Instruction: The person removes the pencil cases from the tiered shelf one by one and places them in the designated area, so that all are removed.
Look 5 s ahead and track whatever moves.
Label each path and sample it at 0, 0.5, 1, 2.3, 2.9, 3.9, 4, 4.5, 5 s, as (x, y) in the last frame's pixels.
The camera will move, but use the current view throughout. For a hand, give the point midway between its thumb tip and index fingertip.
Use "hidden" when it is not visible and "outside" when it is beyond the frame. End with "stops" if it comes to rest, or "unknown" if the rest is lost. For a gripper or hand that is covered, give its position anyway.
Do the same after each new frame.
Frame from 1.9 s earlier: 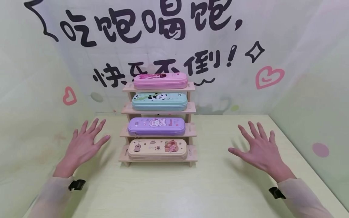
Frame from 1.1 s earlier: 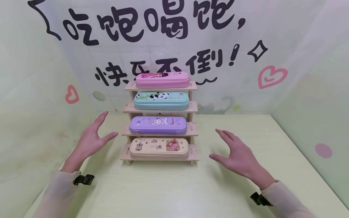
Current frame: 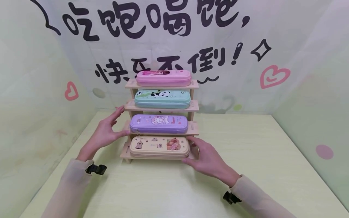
beige cartoon pencil case: (160, 146) (160, 146) (160, 146) (162, 149) (164, 149) (177, 151) (179, 151) (194, 151) (212, 152)
right hand: (184, 149) (182, 148) (182, 149) (184, 151) (186, 152) (196, 154) (199, 154) (215, 153) (234, 153)

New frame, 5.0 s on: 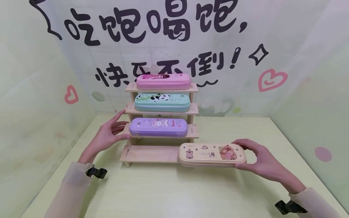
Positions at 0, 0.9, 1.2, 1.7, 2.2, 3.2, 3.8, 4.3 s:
beige cartoon pencil case: (212, 154) (240, 146) (244, 141) (241, 135) (237, 131) (231, 130) stops
right hand: (234, 156) (264, 147) (266, 142) (261, 135) (255, 130) (248, 130) stops

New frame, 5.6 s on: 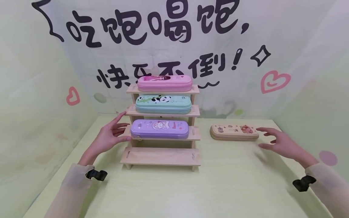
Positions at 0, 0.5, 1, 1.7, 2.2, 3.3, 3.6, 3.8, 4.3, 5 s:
purple cartoon pencil case: (160, 129) (160, 129) (160, 129) (160, 129) (160, 128) (162, 130) (165, 131) stops
right hand: (260, 138) (240, 136) (215, 132) (189, 130) (183, 129) (182, 130) (186, 131) stops

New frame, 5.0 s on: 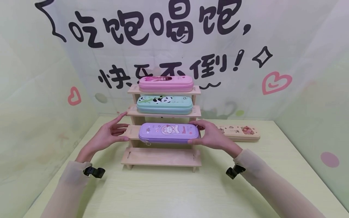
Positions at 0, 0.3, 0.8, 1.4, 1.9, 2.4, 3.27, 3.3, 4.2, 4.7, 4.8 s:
purple cartoon pencil case: (168, 133) (170, 133) (174, 135) (187, 139) (203, 143) (222, 147) (244, 149) stops
right hand: (189, 133) (191, 134) (194, 135) (208, 140) (225, 144) (245, 149) (268, 151) (268, 151) (266, 148) stops

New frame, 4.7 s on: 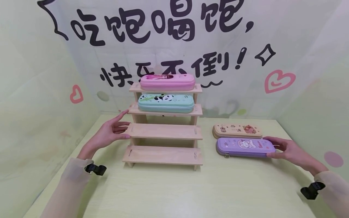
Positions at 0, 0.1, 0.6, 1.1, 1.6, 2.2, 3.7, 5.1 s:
right hand: (268, 147) (268, 147) (267, 146) (266, 147) (266, 147) (266, 147) (264, 142) (209, 115)

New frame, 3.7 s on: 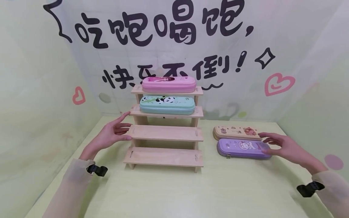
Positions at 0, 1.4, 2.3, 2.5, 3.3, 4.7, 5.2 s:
mint panda pencil case: (167, 105) (167, 105) (167, 105) (167, 104) (167, 105) (172, 108) (174, 108)
right hand: (264, 143) (210, 117) (193, 106) (191, 105) (189, 105) (192, 106) (194, 108)

